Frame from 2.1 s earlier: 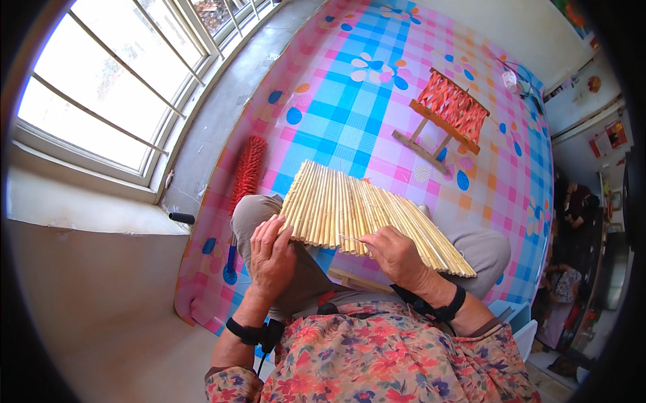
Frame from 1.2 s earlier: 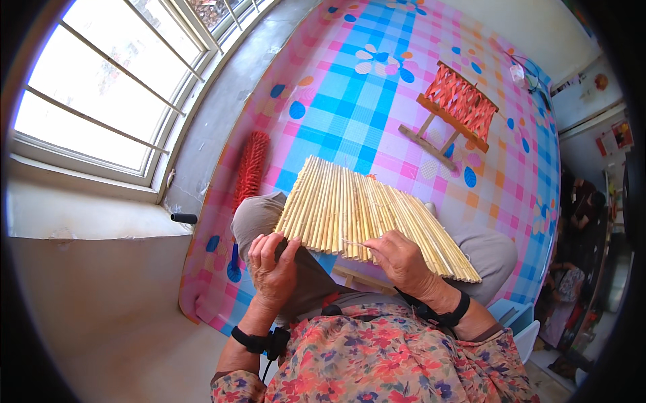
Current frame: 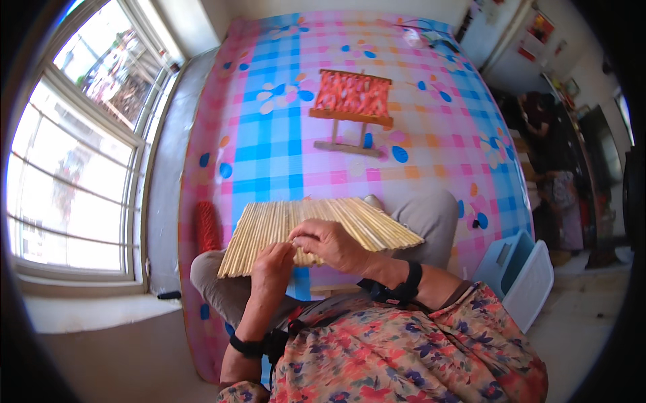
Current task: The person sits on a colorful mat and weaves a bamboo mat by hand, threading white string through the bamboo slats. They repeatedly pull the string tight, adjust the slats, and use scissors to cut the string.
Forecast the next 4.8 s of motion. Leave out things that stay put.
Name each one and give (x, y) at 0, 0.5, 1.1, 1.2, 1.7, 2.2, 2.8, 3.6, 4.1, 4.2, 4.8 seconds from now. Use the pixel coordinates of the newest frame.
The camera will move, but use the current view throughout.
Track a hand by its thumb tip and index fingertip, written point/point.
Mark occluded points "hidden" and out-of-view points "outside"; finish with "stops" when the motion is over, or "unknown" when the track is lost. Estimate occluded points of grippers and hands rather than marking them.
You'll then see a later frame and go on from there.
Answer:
bamboo slat mat: (311, 227) (308, 229) (299, 234) (300, 236) (307, 242) (310, 236) (303, 235) stops
orange-handled scissors: hidden (453, 243) (420, 249) (419, 250) (420, 253) (390, 251) (287, 237) (280, 240) (274, 241) (275, 242) (311, 216)
white string: hidden hidden hidden hidden hidden hidden (244, 239) (249, 240) (250, 240) (249, 240) (259, 252)
left hand: (289, 253)/(289, 246) (242, 247)/(249, 242) (216, 246)/(223, 245) (214, 251)/(220, 250) (213, 264)/(219, 264) (226, 258)/(228, 257) (241, 242)/(234, 247) (248, 239)/(241, 245) (248, 241)/(241, 245) (248, 241)/(241, 244) (247, 251)/(255, 249)
right hand: (298, 241)/(293, 236) (465, 204)/(462, 199) (419, 258)/(421, 259) (421, 253)/(421, 254) (417, 252)/(416, 254) (460, 195)/(459, 188) (297, 248)/(282, 230) (285, 248)/(278, 234) (279, 248)/(273, 232) (278, 247)/(272, 234) (304, 229)/(297, 210)

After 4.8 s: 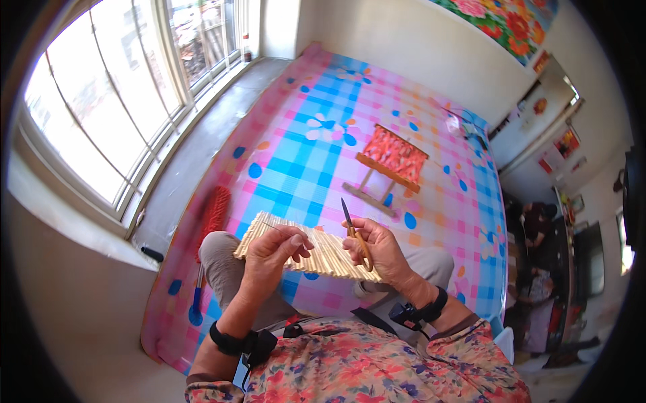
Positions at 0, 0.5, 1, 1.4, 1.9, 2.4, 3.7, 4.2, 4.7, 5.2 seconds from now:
orange-handled scissors: (354, 232) (396, 282) (437, 315) hidden hidden hidden hidden hidden hidden hidden
long metal needle: (275, 229) hidden hidden hidden hidden hidden (307, 278) (298, 269) (290, 273) (289, 273)
white string: (308, 242) (307, 265) (307, 282) (307, 294) hidden hidden (308, 294) (294, 292) (290, 289) (287, 285)
left hand: (298, 237)/(303, 239) (368, 301)/(367, 300) (322, 322)/(319, 318) (312, 318)/(310, 315) (314, 318)/(312, 314) (313, 316)/(313, 312) (308, 307)/(308, 301) (287, 295)/(289, 290) stops
right hand: (346, 240)/(342, 224) (387, 287)/(392, 265) (434, 313)/(436, 309) (397, 320)/(398, 322) (400, 313)/(391, 314) (387, 313)/(390, 317) (311, 283)/(308, 283) (303, 262)/(301, 264) (292, 269)/(293, 269) (295, 261)/(295, 266)

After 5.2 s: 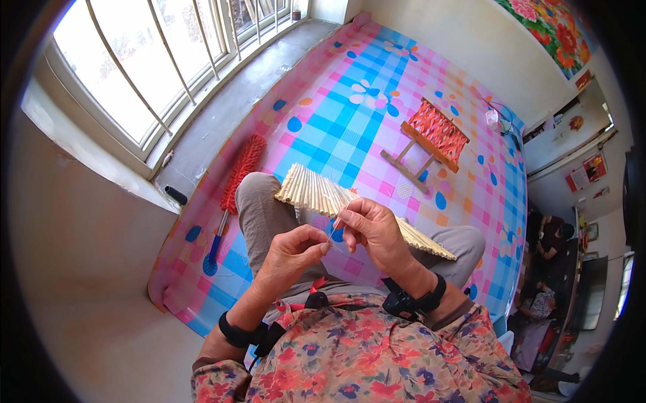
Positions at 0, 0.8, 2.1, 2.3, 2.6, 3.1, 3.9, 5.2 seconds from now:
long metal needle: (336, 222) (399, 200) (260, 281) (262, 280) (286, 250) (407, 218) (415, 228) (311, 190)
white string: (332, 235) (195, 200) (175, 185) hidden hidden hidden (188, 182) (192, 176)
left hand: (327, 247)/(329, 243) (181, 202)/(186, 201) (237, 153)/(236, 149) (245, 157)/(245, 153) (226, 189)/(225, 188) (211, 239)/(214, 241) (218, 202)/(217, 200) (225, 187)/(240, 183)
right hand: (346, 210)/(343, 216) (409, 189)/(405, 191) (255, 272)/(252, 276) (257, 271)/(255, 275) (291, 257)/(291, 260) (411, 203)/(411, 204) (418, 214)/(419, 217) (314, 212)/(311, 213)

